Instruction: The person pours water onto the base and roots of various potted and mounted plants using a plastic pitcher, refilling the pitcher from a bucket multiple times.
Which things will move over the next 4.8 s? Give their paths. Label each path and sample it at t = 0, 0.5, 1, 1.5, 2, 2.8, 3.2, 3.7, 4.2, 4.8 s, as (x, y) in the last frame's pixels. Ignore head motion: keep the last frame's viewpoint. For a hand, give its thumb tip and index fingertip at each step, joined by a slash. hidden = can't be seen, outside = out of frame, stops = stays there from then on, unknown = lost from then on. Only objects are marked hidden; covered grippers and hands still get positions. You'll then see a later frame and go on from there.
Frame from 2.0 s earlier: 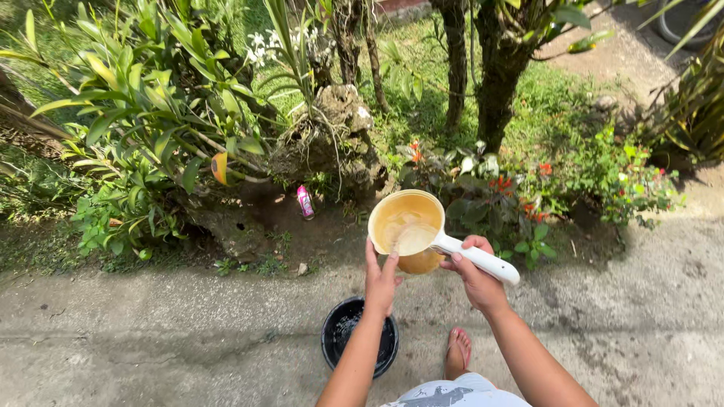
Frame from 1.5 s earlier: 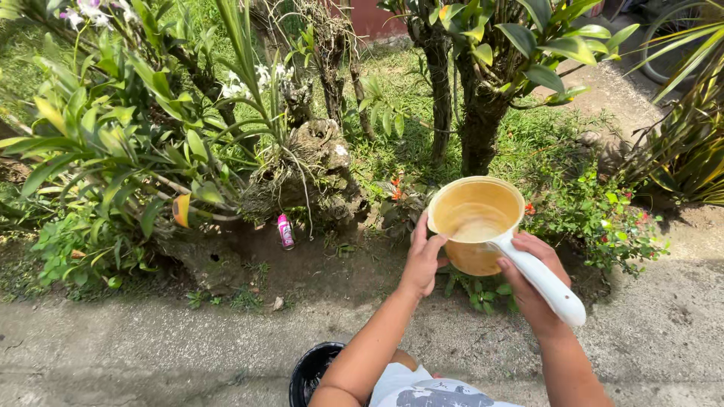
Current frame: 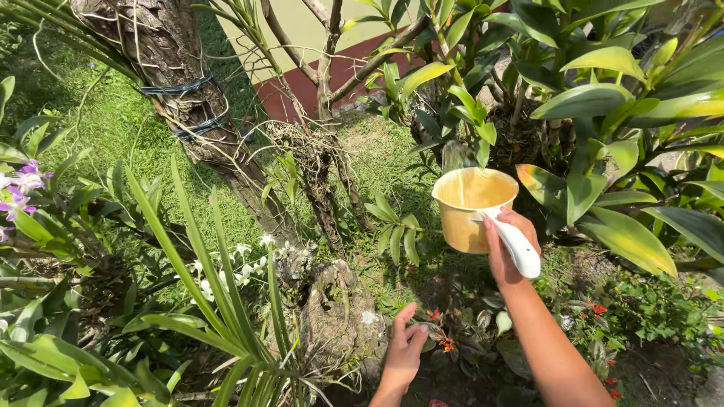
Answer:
yellow plastic pitcher with white handle: (477, 213) (473, 245) (475, 203) (465, 281) (495, 201) (479, 210) (488, 241) (399, 221) (401, 253) (361, 192)
left hand: (424, 329)/(412, 308) (417, 322)/(408, 301) (411, 316)/(403, 299) (416, 316)/(408, 299) (415, 324)/(410, 308) (410, 326)/(405, 309) (414, 325)/(406, 307) (402, 329)/(391, 314) (391, 316)/(376, 301) (382, 319)/(369, 305)
right hand: (485, 221)/(496, 215) (490, 268)/(503, 259) (481, 216)/(492, 211) (480, 285)/(488, 277) (491, 227)/(510, 227) (491, 219)/(505, 214) (494, 257)/(509, 250) (398, 211)/(406, 199) (402, 234)/(407, 220) (370, 195)/(375, 182)

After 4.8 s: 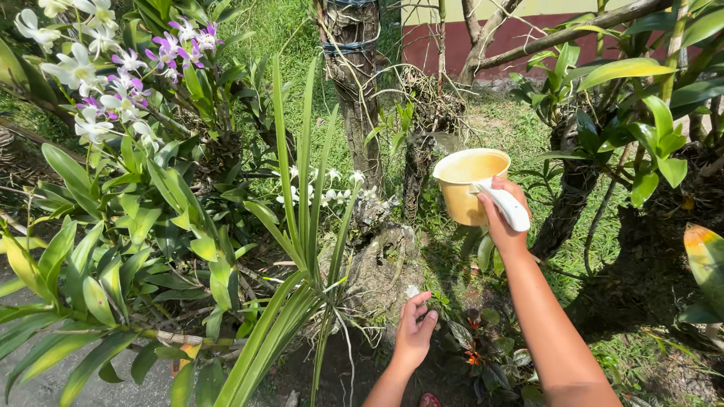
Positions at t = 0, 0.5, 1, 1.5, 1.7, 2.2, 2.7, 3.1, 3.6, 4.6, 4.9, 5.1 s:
yellow plastic pitcher with white handle: (474, 188) (497, 297) (474, 219) (465, 309) (454, 350) outside outside outside outside outside outside outside
left hand: (433, 314)/(426, 296) (441, 317)/(435, 299) (430, 320)/(424, 302) (432, 374)/(425, 351) outside/(420, 382) outside outside outside outside outside outside outside
right hand: (481, 195)/(494, 184) (475, 249)/(487, 231) (491, 208)/(502, 198) (484, 306)/(495, 291) (478, 346)/(486, 330) outside outside outside outside outside outside outside

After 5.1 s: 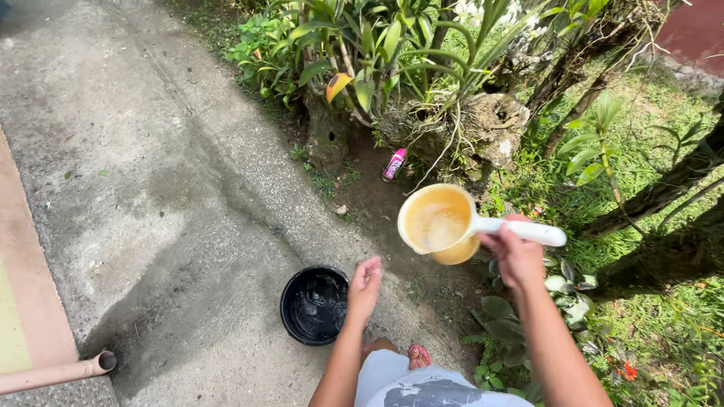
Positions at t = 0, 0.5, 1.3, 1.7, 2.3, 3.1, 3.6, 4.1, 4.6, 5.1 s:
yellow plastic pitcher with white handle: (447, 225) (562, 142) (570, 148) (574, 138) (576, 131) (592, 137) (603, 180) (592, 130) (562, 177) (520, 218)
left hand: (378, 270)/(377, 259) (424, 227)/(424, 217) (456, 201)/(458, 192) (459, 203)/(460, 194) (465, 213)/(465, 202) (457, 228)/(456, 216) (450, 230)/(448, 219) (435, 240)/(433, 229) (402, 259)/(400, 248) (352, 290)/(354, 278)
right hand: (504, 227)/(507, 218) (613, 137)/(626, 131) (611, 143)/(627, 137) (652, 145)/(658, 141) (645, 139)/(653, 134) (656, 149)/(664, 144) (631, 164)/(648, 156) (677, 145)/(684, 139) (602, 164)/(620, 153) (573, 246)/(589, 244)

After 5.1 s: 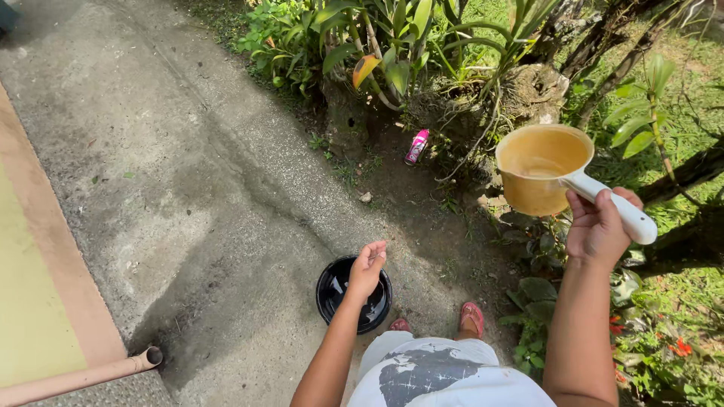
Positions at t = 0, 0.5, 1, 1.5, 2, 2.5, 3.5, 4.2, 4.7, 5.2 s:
yellow plastic pitcher with white handle: (549, 172) (388, 284) (311, 301) (301, 238) (315, 152) (330, 92) (233, 70) (237, 108) (223, 71) (242, 53)
left hand: (382, 254)/(383, 244) (339, 295)/(342, 284) (263, 318)/(267, 305) (204, 267)/(211, 257) (256, 198)/(266, 190) (293, 124)/(302, 121) (233, 122)/(243, 123) (230, 104)/(240, 108) (248, 66)/(258, 72) (250, 66)/(259, 73)
right hand: (604, 194)/(621, 192) (428, 306)/(438, 299) (339, 309)/(349, 302) (326, 251)/(338, 246) (335, 163)/(348, 158) (348, 114)/(359, 110) (208, 98)/(216, 102) (230, 117)/(240, 125) (210, 82)/(215, 87) (206, 74)/(212, 79)

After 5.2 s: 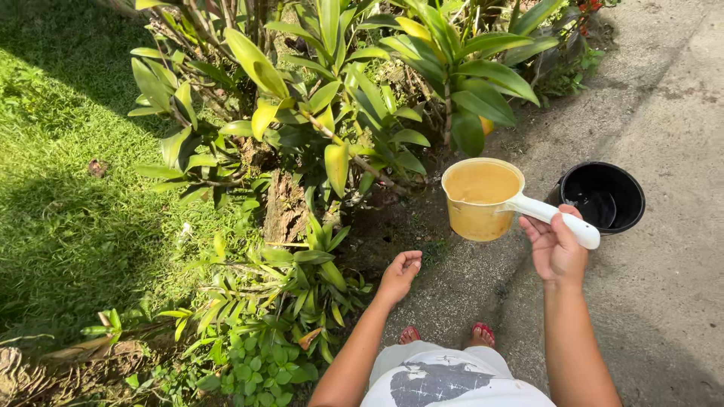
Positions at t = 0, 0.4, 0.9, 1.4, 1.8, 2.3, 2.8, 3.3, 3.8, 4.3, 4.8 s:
yellow plastic pitcher with white handle: (489, 200) (582, 210) (530, 113) (537, 141) (537, 108) (529, 103) (574, 134) (494, 167) (531, 252) (428, 185) (539, 198)
left hand: (418, 264)/(419, 255) (472, 228)/(477, 224) (467, 201)/(465, 195) (488, 185)/(486, 178) (484, 182)/(482, 176) (484, 181)/(481, 176) (496, 185)/(492, 179) (438, 234)/(436, 227) (412, 263)/(411, 255) (385, 275)/(384, 267) (446, 255)/(446, 248)
right hand: (554, 217)/(560, 206) (610, 191)/(615, 181) (576, 120)/(581, 111) (546, 125)/(548, 118) (583, 100)/(584, 92) (546, 91)/(548, 84) (601, 102)/(602, 95) (512, 155)/(512, 145) (510, 209)/(515, 201) (435, 176)/(439, 162) (574, 191)/(579, 187)

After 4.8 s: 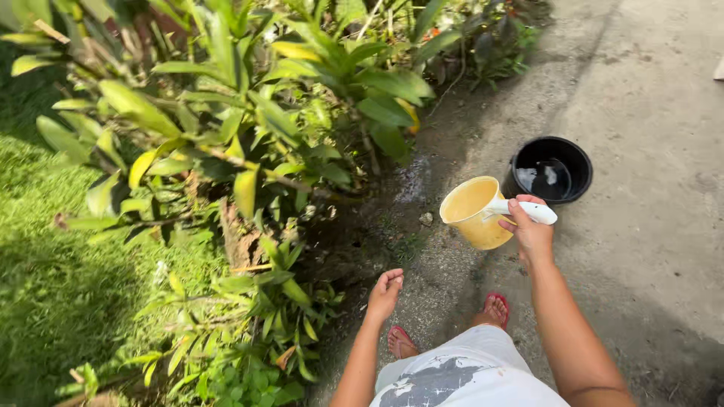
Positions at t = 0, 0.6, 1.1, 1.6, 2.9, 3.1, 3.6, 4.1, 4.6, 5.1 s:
yellow plastic pitcher with white handle: (481, 213) (569, 189) (563, 178) (554, 186) (475, 166) (431, 198) (366, 258) (385, 233) (380, 300) (242, 242)
left hand: (402, 276)/(402, 268) (492, 222)/(482, 209) (524, 184)/(524, 178) (510, 175)/(510, 172) (449, 206)/(431, 204) (419, 239)/(414, 234) (362, 285)/(347, 289) (366, 259)/(351, 255) (331, 311)/(330, 301) (258, 337)/(260, 328)
right hand: (512, 204)/(518, 198) (587, 182)/(592, 178) (551, 165)/(554, 162) (530, 188)/(532, 181) (542, 160)/(541, 154) (502, 170)/(499, 165) (424, 249)/(424, 234) (420, 243)/(425, 226) (390, 279)/(397, 271) (286, 268)/(307, 255)

